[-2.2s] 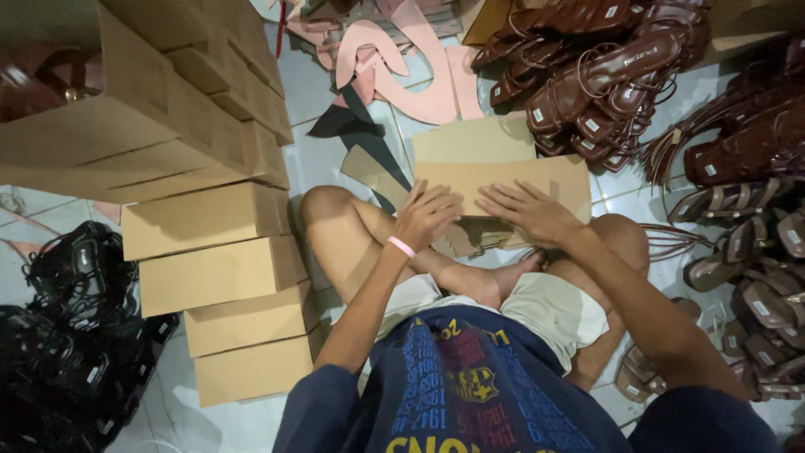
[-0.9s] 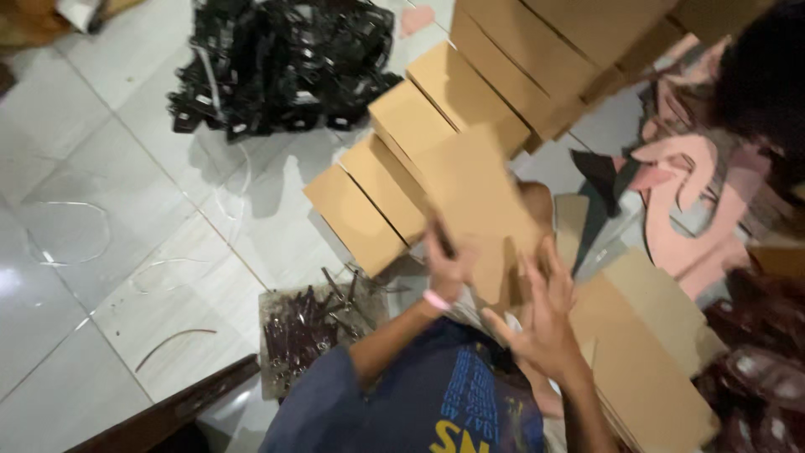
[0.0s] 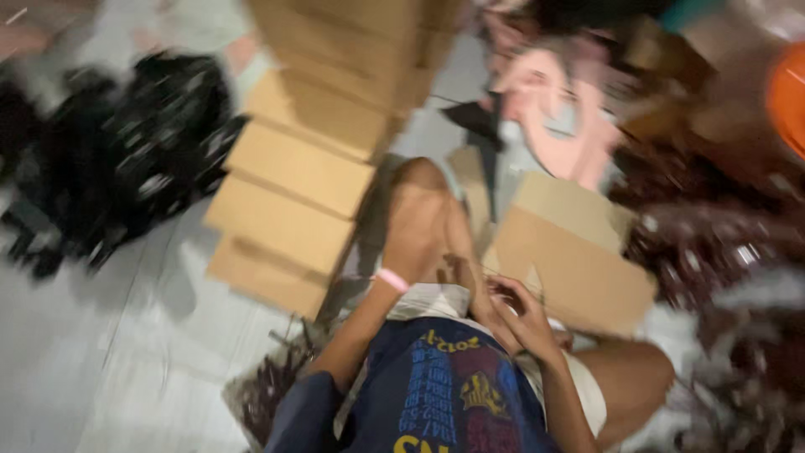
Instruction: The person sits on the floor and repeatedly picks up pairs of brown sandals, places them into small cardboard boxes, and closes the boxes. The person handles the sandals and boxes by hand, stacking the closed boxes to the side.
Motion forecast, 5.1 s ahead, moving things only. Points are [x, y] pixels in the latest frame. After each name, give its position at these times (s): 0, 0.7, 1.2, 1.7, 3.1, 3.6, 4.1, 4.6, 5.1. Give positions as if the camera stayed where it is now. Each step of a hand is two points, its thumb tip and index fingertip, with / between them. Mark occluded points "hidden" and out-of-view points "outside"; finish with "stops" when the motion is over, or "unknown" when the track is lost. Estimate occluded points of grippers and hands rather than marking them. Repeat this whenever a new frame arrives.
tan cardboard shoe box: [566, 262] [638, 279] [606, 273] [617, 275] [562, 267] [591, 291] stops
left hand: [434, 231]/[437, 216] [549, 277]/[593, 284] [565, 251]/[577, 222] [572, 251]/[594, 236] [541, 198]/[530, 209] outside/[669, 443] [650, 408]/[638, 438] outside outside
right hand: [495, 301]/[492, 280] [597, 330]/[616, 313] [601, 282]/[623, 288] [661, 309]/[682, 304] [586, 343]/[592, 327] outside outside outside outside

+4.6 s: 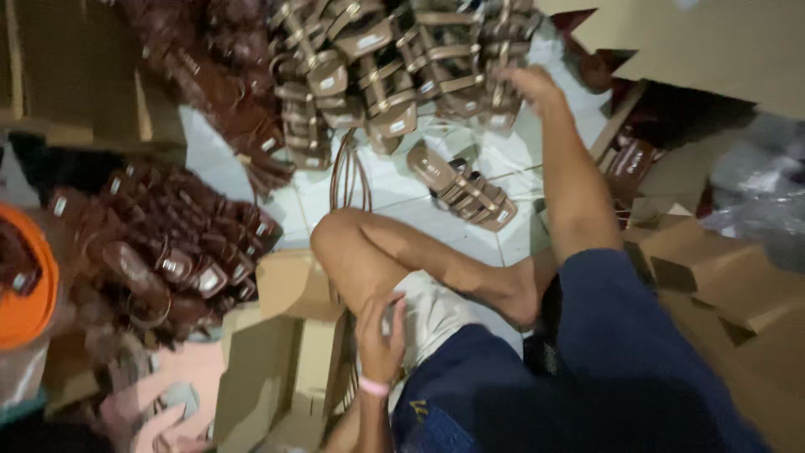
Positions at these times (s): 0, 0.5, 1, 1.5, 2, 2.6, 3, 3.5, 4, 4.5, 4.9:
tan cardboard shoe box: [283, 377] [283, 377] [283, 377] [283, 377] [283, 377] [283, 377] [255, 403] [238, 424] [238, 424] [238, 424] [246, 428]
brown strappy sandal: [506, 69] [477, 197] [314, 443] outside outside outside outside outside stops
brown strappy sandal: [511, 38] [514, 152] [343, 388] outside outside [329, 309] [330, 298] outside outside [248, 423] [248, 443]
left hand: [399, 313]/[397, 305] [474, 248]/[444, 206] outside/[299, 437] outside outside outside outside/[218, 445] outside outside outside/[236, 450] outside
right hand: [497, 73]/[503, 80] [480, 229]/[474, 203] [393, 324]/[365, 300] [297, 382]/[283, 392] [322, 344]/[318, 346] [337, 268]/[342, 272] [352, 262]/[342, 261] [283, 382]/[249, 411] [280, 393]/[252, 389] [295, 366]/[271, 358] [306, 373]/[269, 369]

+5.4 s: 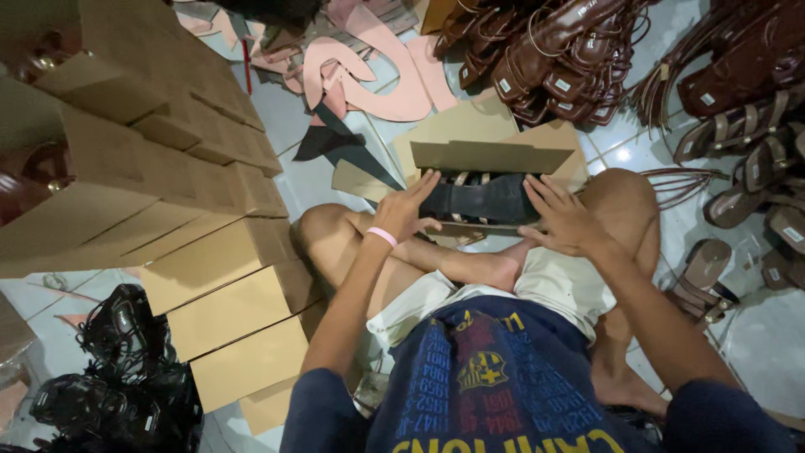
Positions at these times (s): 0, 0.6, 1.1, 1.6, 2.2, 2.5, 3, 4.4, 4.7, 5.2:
tan cardboard shoe box: [484, 191] [476, 185] [477, 178] [489, 173] [473, 177] [370, 228] outside hidden hidden [273, 402]
tan cardboard shoe box: hidden hidden hidden hidden hidden [469, 198] [469, 198] [503, 189] [506, 188] [489, 188]
left hand: [434, 221]/[433, 171] [434, 215]/[420, 165] [426, 206]/[399, 173] [442, 222]/[451, 207] [429, 231]/[435, 212] [390, 266]/[348, 254] outside [448, 244]/[472, 226] [447, 236]/[419, 192] [444, 199]/[447, 179]
right hand: [527, 226]/[529, 182] [471, 177]/[485, 135] [478, 208]/[451, 185] [511, 226]/[477, 202] [494, 225]/[475, 189] [420, 255]/[413, 185] outside [502, 260]/[500, 232] [525, 228]/[537, 213] [497, 186]/[517, 168]

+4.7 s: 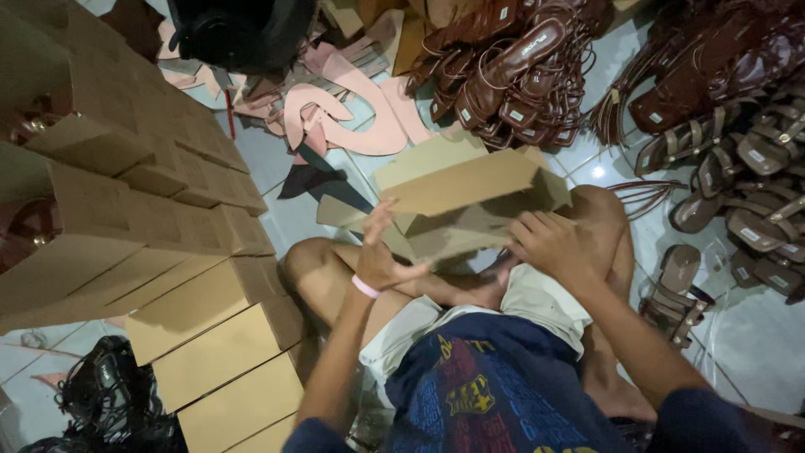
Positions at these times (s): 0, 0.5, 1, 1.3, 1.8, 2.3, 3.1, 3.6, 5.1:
tan cardboard shoe box: [475, 208] [463, 210] [464, 206] [468, 208] [470, 217] [449, 207] [443, 197] stops
brown strappy sandal: hidden hidden hidden hidden outside outside [736, 192] [733, 210] [494, 266]
brown strappy sandal: hidden hidden hidden hidden outside outside [780, 150] [783, 178] [563, 273]
left hand: [426, 256]/[397, 217] [423, 223]/[424, 205] [427, 221]/[411, 192] [432, 230]/[429, 215] [420, 225]/[411, 213] [400, 188]/[393, 191] [673, 265]/[686, 238] [728, 299]/[795, 290] [432, 221]/[433, 203]
right hand: [499, 246]/[509, 232] [470, 209]/[488, 192] [514, 209]/[513, 191] [513, 227]/[514, 215] [499, 215]/[515, 191] [527, 250]/[520, 226] [717, 216]/[722, 209] [708, 237]/[709, 225] [601, 251]/[578, 241]

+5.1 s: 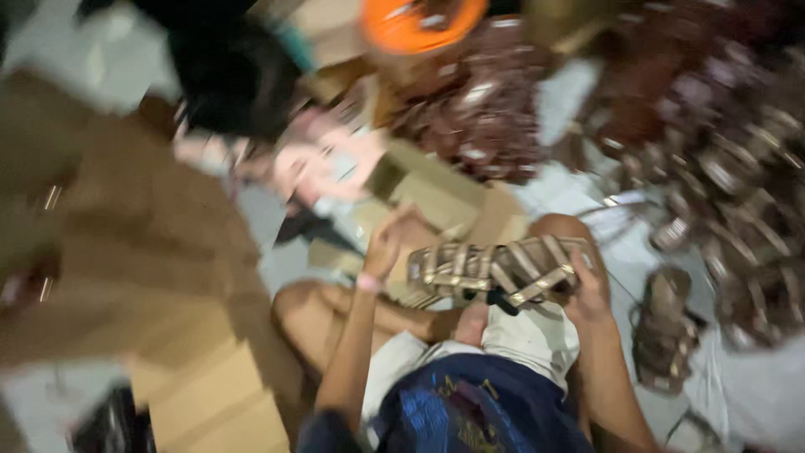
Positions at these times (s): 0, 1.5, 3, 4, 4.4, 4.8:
tan cardboard shoe box: [421, 208] [421, 208] [421, 208] [414, 215] [411, 222] [418, 218]
brown strappy sandal: [468, 271] [354, 284] [410, 244] [431, 231] [425, 228] [425, 228]
brown strappy sandal: [535, 271] [444, 245] [536, 227] [512, 246] [475, 262] [448, 292]
left hand: [410, 235]/[410, 218] [317, 323]/[323, 298] [361, 257]/[363, 241] [385, 266]/[385, 227] [383, 258]/[386, 237] [424, 290]/[435, 264]
right hand: [575, 247]/[554, 240] [517, 228]/[519, 221] [574, 239]/[560, 221] [570, 254]/[556, 234] [519, 262]/[517, 238] [473, 289]/[462, 261]

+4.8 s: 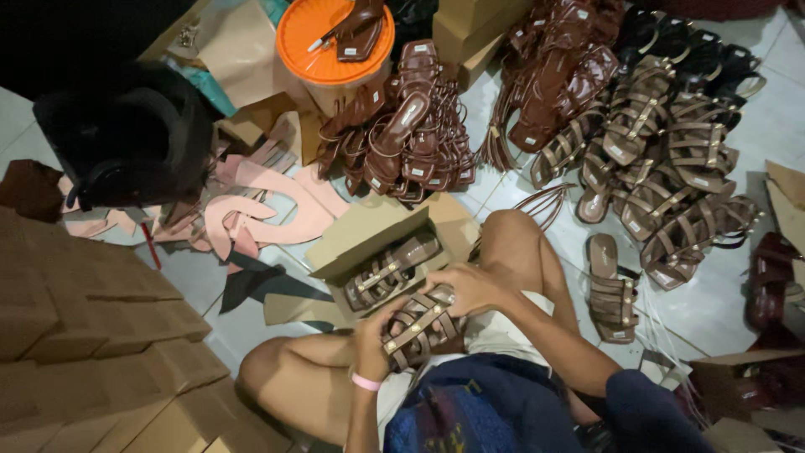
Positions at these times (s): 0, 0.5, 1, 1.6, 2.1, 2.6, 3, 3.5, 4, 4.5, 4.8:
tan cardboard shoe box: [381, 262] [381, 262] [381, 262] [381, 262] [381, 262] [376, 264] [375, 258] [359, 263] [355, 268] [367, 255] [367, 253]
brown strappy sandal: [421, 325] [397, 315] [365, 300] [353, 276] [358, 274] [360, 276] [357, 269] [309, 305] [309, 305] hidden hidden
left hand: [398, 326]/[403, 297] [396, 328]/[392, 282] [378, 321]/[377, 288] [355, 296]/[346, 254] [355, 293]/[350, 270] [346, 307]/[348, 285] [356, 299]/[338, 262] [358, 300]/[317, 265] [349, 303]/[298, 284] [365, 295]/[364, 284] [361, 304]/[363, 283]
right hand: [444, 314]/[428, 289] [450, 290]/[436, 271] [449, 260]/[429, 250] [436, 246]/[421, 234] [433, 246]/[424, 233] [448, 253]/[424, 234] [436, 249]/[420, 222] [380, 260]/[364, 238] [361, 278]/[328, 265] [410, 271]/[375, 267] [422, 274]/[386, 266]

